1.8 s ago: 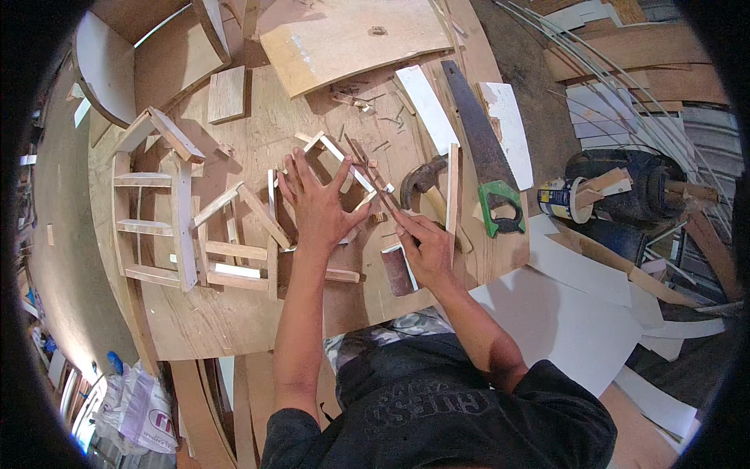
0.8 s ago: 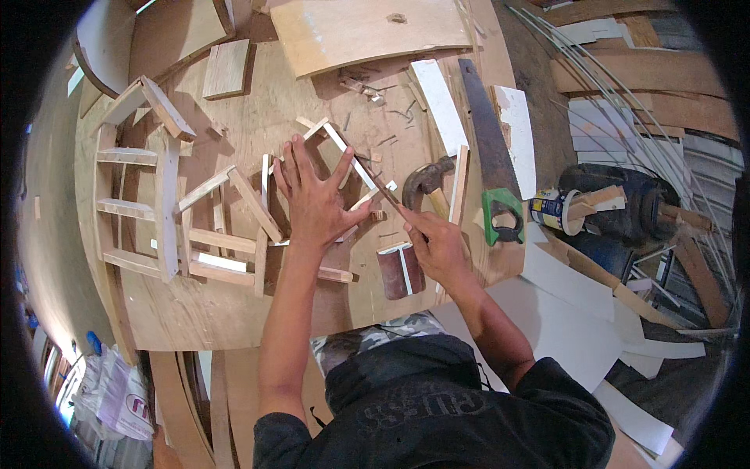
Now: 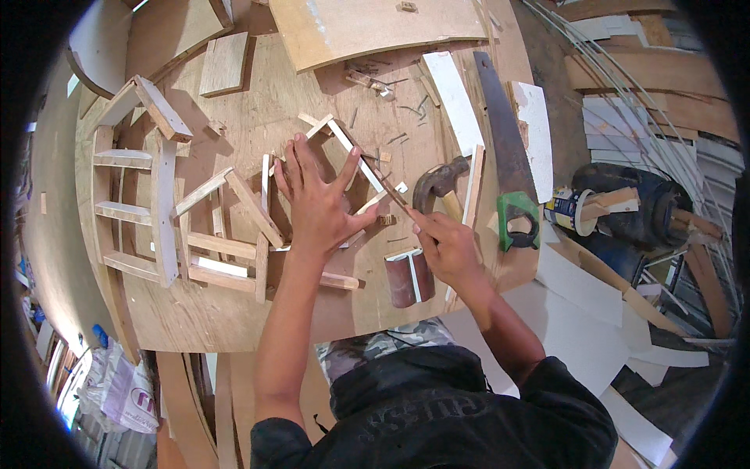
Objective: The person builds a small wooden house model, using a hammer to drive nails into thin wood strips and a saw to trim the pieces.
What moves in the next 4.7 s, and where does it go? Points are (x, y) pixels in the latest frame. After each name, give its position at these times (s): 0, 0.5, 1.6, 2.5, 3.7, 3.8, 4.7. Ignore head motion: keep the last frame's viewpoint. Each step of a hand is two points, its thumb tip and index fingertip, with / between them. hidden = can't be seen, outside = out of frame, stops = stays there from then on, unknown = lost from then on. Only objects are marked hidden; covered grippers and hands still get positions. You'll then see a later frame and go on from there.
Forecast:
thin reddish hacksaw blade: (373, 168) (387, 189) (378, 177) (377, 175) (384, 184) stops

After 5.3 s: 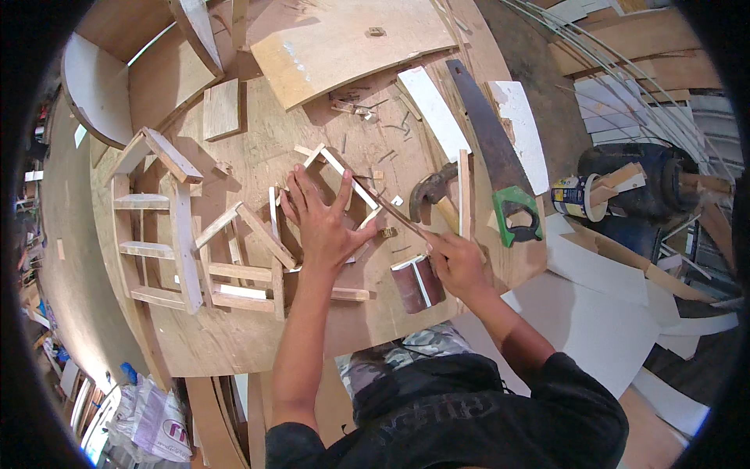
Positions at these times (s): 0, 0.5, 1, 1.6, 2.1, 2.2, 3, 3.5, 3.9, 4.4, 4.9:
small white-edged wooden frame: (328, 195) (327, 195) (328, 199) (324, 194) (323, 202) (321, 208) (313, 218) (341, 214) (368, 217) (437, 184) (396, 218)
thin reddish hacksaw blade: (384, 202) (388, 207) (407, 224) (412, 202) (416, 213) (412, 221) (284, 212) (318, 207) (361, 205) (513, 183) (480, 187)
left hand: (376, 222)/(354, 170) (372, 221)/(353, 169) (373, 219)/(353, 168) (367, 227)/(355, 222) (372, 245)/(369, 234) (370, 246)/(367, 230) (285, 268)/(274, 239) (287, 273)/(268, 248) (336, 263)/(311, 226) (405, 226)/(389, 200) (374, 259)/(357, 239)
right hand: (433, 248)/(420, 228) (429, 247)/(418, 230) (443, 260)/(433, 241) (438, 264)/(436, 240) (434, 293)/(437, 266) (429, 295)/(430, 269) (322, 260)/(331, 242) (347, 257)/(360, 245) (379, 272)/(400, 259) (497, 235)/(507, 222) (486, 240)/(497, 220)

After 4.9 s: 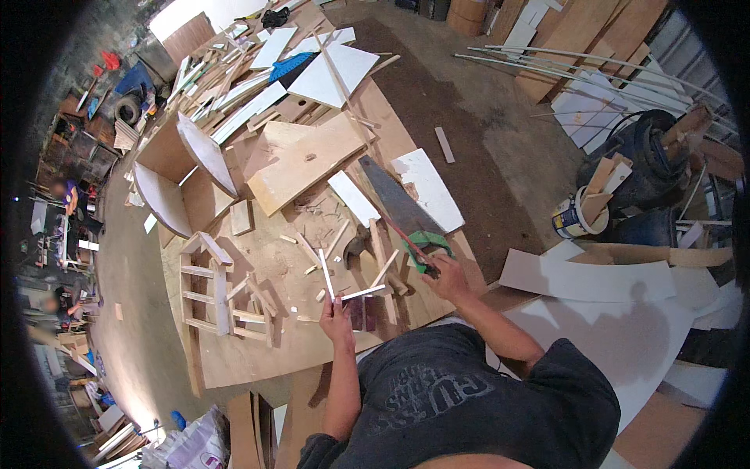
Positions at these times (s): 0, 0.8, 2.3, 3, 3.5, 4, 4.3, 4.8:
small white-edged wooden frame: (350, 272) (319, 288) (336, 256) (416, 205) (416, 204) stops
thin reddish hacksaw blade: (407, 239) (381, 240) (421, 212) hidden hidden (472, 188) (454, 190) (455, 195)
hand saw with green handle: (402, 211) (386, 219) (293, 248) stops
left hand: (336, 299)/(327, 288) (303, 313)/(299, 301) (309, 283)/(305, 268) (392, 225)/(386, 213) (438, 227)/(434, 211) (449, 217)/(450, 208) stops
right hand: (421, 278)/(430, 261) (391, 290)/(400, 268) (394, 258)/(403, 250) (464, 211)/(466, 211) (461, 217)/(461, 217) (482, 218)/(475, 224) (472, 220)/(467, 221) (469, 223)/(466, 225)

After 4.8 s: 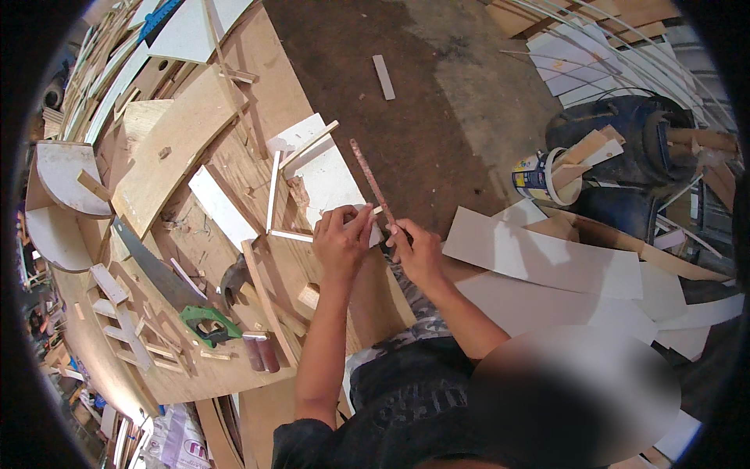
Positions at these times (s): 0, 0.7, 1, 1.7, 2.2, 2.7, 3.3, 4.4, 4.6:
thin reddish hacksaw blade: (373, 182) (369, 175) (368, 176) (371, 187) (371, 187) (376, 202) (378, 204) (375, 200) (374, 193)
right hand: (392, 229)/(389, 228) (393, 227)/(391, 214) (391, 227)/(389, 214) (396, 238)/(391, 226) (396, 241)/(392, 231) (397, 251)/(393, 239) (396, 251)/(395, 242) (396, 247)/(394, 234) (396, 246)/(392, 232)

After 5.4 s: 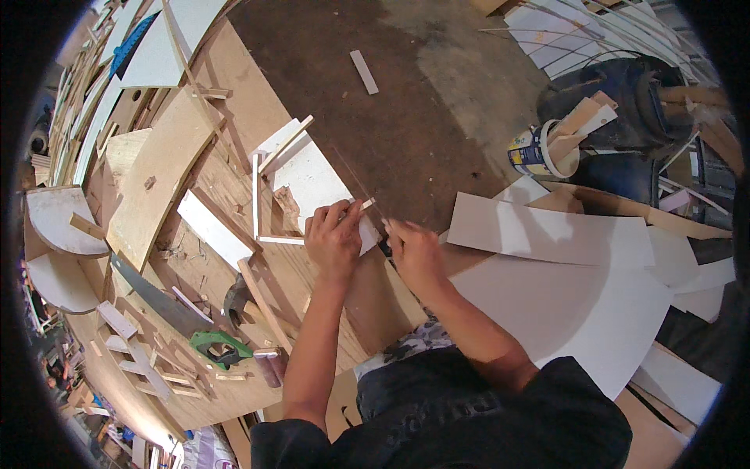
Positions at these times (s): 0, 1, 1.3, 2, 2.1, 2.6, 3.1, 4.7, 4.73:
thin reddish hacksaw blade: (359, 183) (361, 173) (369, 190) (367, 194) (354, 178) (370, 196) (359, 184) (359, 173) (361, 180)
right hand: (393, 236)/(390, 225) (390, 228)/(385, 215) (397, 239)/(389, 222) (396, 238)/(390, 225) (394, 229)/(387, 216) (397, 237)/(392, 224) (394, 230)/(386, 217) (390, 219)/(384, 208) (389, 218)/(383, 207)

